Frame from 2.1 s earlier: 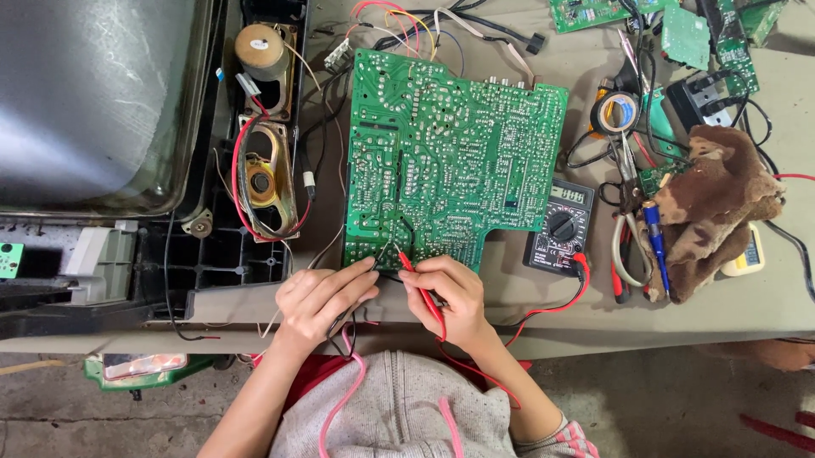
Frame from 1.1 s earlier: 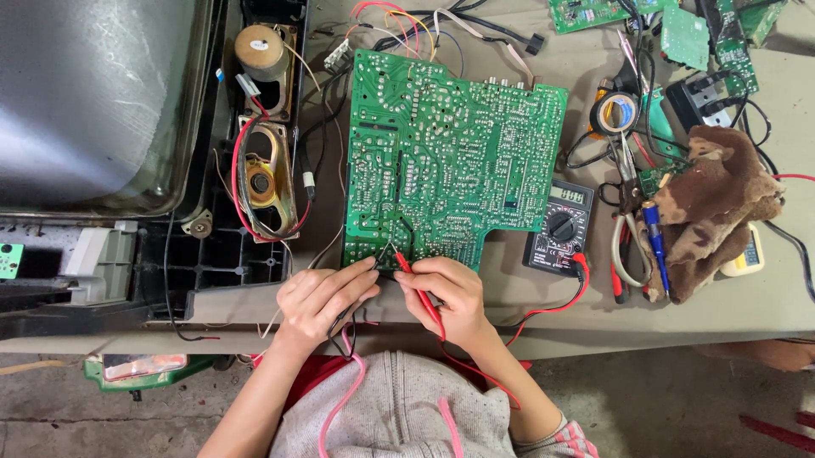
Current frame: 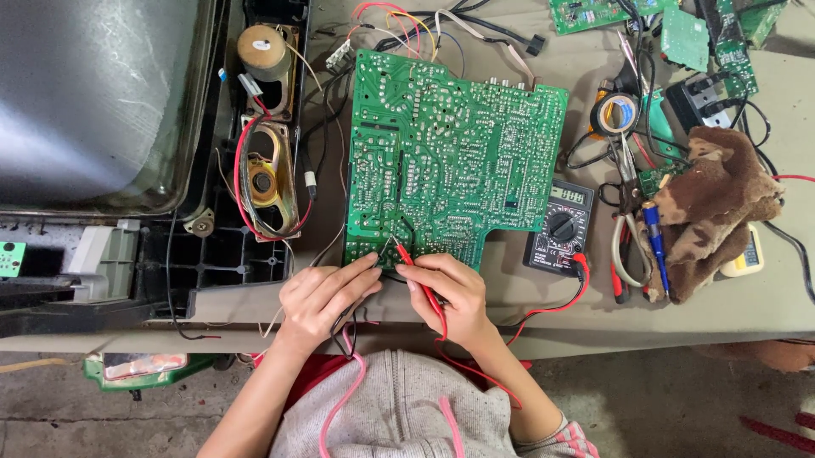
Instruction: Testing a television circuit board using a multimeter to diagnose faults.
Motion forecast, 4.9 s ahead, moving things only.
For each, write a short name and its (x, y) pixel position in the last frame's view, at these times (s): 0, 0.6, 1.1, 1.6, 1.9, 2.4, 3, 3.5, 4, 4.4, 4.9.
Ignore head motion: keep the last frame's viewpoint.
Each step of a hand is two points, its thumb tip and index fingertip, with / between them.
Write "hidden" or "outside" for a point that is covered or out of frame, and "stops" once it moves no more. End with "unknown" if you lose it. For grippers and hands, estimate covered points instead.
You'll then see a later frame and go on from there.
red multimeter probe: (422, 282) (430, 282) (431, 282) (431, 282) (437, 284) (435, 283) (433, 283) (433, 283) (430, 285) (438, 285) (467, 268)
black multimeter probe: (363, 279) (365, 278) (368, 275) (368, 276) (373, 278) (374, 276) (375, 275) (375, 274) (373, 276) (374, 271) (375, 257)
left hand: (375, 274)/(378, 268) (378, 276)/(381, 270) (381, 273)/(387, 270) (381, 273)/(387, 270) (386, 279)/(392, 274) (385, 279)/(393, 272) (386, 277)/(395, 272) (388, 276)/(393, 270) (388, 276)/(394, 270) (386, 275)/(390, 267) (384, 276)/(387, 257)
right hand: (413, 276)/(400, 270) (421, 278)/(408, 272) (422, 277)/(410, 274) (422, 277)/(410, 274) (430, 279)/(417, 276) (427, 277)/(415, 274) (425, 277)/(413, 274) (425, 278)/(413, 275) (423, 279)/(411, 276) (432, 280)/(419, 274) (458, 264)/(453, 259)

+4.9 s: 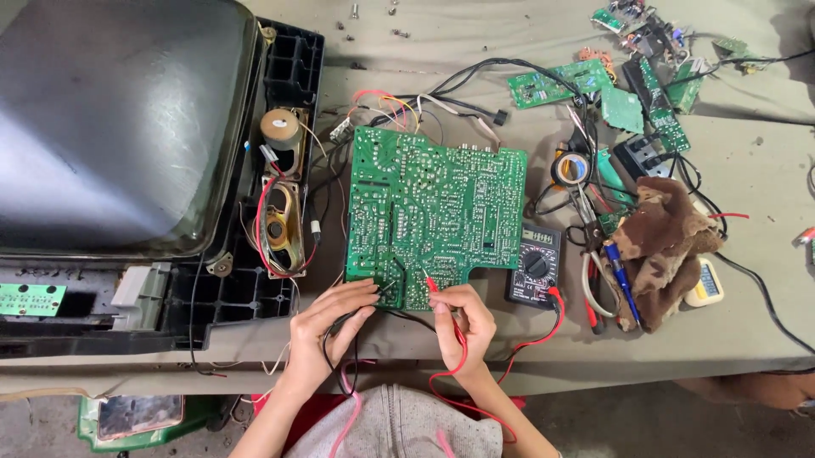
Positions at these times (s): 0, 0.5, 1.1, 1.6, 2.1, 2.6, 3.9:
black multimeter probe: (365, 300) (367, 302) (376, 308) (386, 296) (395, 282) (402, 280) (396, 276)
left hand: (373, 316)/(376, 300) (375, 315)/(379, 303) (384, 322)/(388, 310) (395, 305)/(400, 292) (407, 282)/(413, 276) (412, 286)/(420, 278) (405, 279)/(412, 276)
right hand: (437, 305)/(432, 300) (435, 305)/(430, 300) (439, 307)/(434, 300) (447, 298)/(447, 286) (438, 292)/(439, 293) (442, 286)/(441, 288) (435, 290)/(431, 283)

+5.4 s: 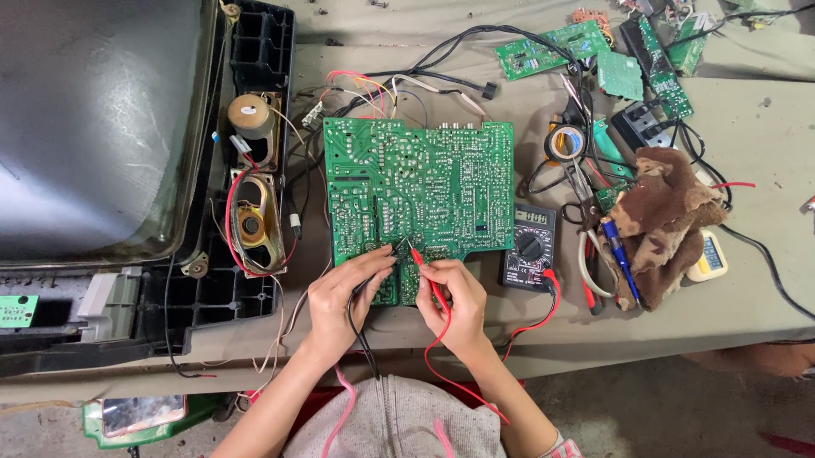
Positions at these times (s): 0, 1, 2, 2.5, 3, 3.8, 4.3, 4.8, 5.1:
red multimeter probe: (430, 280) (436, 277) (438, 276) (435, 276) (436, 277) (439, 275) (436, 275) (440, 272) (422, 265)
black multimeter probe: (378, 266) (392, 263) (391, 262) (393, 263) (392, 263) (396, 263) (395, 264) (360, 263) (351, 254)
left hand: (390, 265)/(397, 261) (401, 270)/(409, 265) (401, 268)/(409, 264) (403, 270)/(411, 266) (402, 270)/(410, 267) (404, 272)/(414, 264) (407, 273)/(414, 265) (367, 271)/(374, 265) (349, 260)/(363, 252)

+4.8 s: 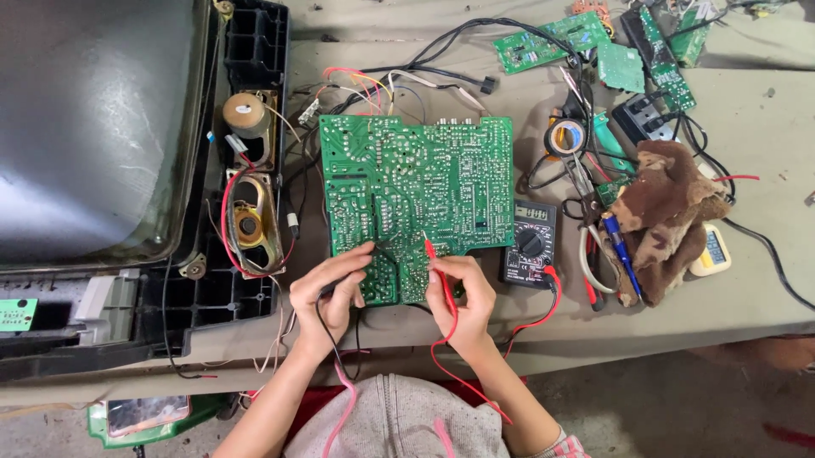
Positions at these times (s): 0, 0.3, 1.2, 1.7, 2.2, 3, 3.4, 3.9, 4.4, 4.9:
red multimeter probe: (441, 272) (422, 265) (404, 276) (405, 276) (410, 271) (408, 270) (409, 270) (409, 270) (415, 270) (416, 270)
left hand: (367, 271)/(375, 266) (349, 260)/(363, 252) (354, 258)/(365, 253) (360, 259)/(367, 253) (365, 259)/(374, 253) (369, 258)/(379, 252) (371, 253)/(380, 245) (372, 252)/(380, 245) (378, 259)/(388, 255) (378, 260)/(388, 256)
right hand: (432, 271)/(430, 264) (413, 265)/(416, 263) (399, 268)/(397, 275) (400, 268)/(399, 275) (405, 266)/(403, 273) (403, 265)/(401, 271) (405, 263)/(403, 270) (404, 264)/(403, 270) (409, 263)/(410, 270) (411, 262)/(410, 269)

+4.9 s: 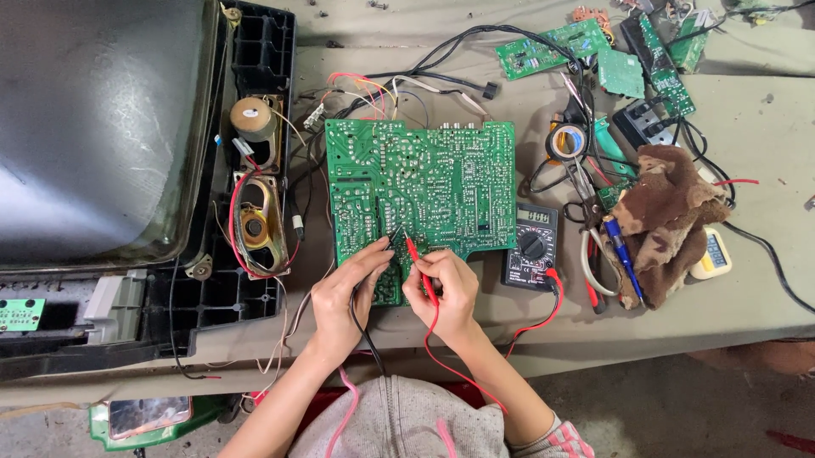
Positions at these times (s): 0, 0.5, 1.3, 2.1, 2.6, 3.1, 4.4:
red multimeter probe: (422, 270) (422, 270) (433, 263) (424, 264) (424, 263) (397, 275) (383, 275)
black multimeter probe: (376, 256) (377, 255) (380, 254) (382, 253) (361, 263) (323, 272) (337, 264)
left hand: (384, 260)/(394, 255) (385, 260)/(396, 256) (389, 260)/(401, 252) (392, 260)/(402, 252) (362, 264)/(374, 260) (328, 277)/(331, 263) (343, 267)/(350, 258)
right hand: (417, 262)/(415, 269) (415, 261)/(416, 267) (429, 255)/(428, 261) (419, 258)/(418, 268) (417, 259)/(415, 264) (395, 269)/(390, 267) (379, 270)/(377, 275)

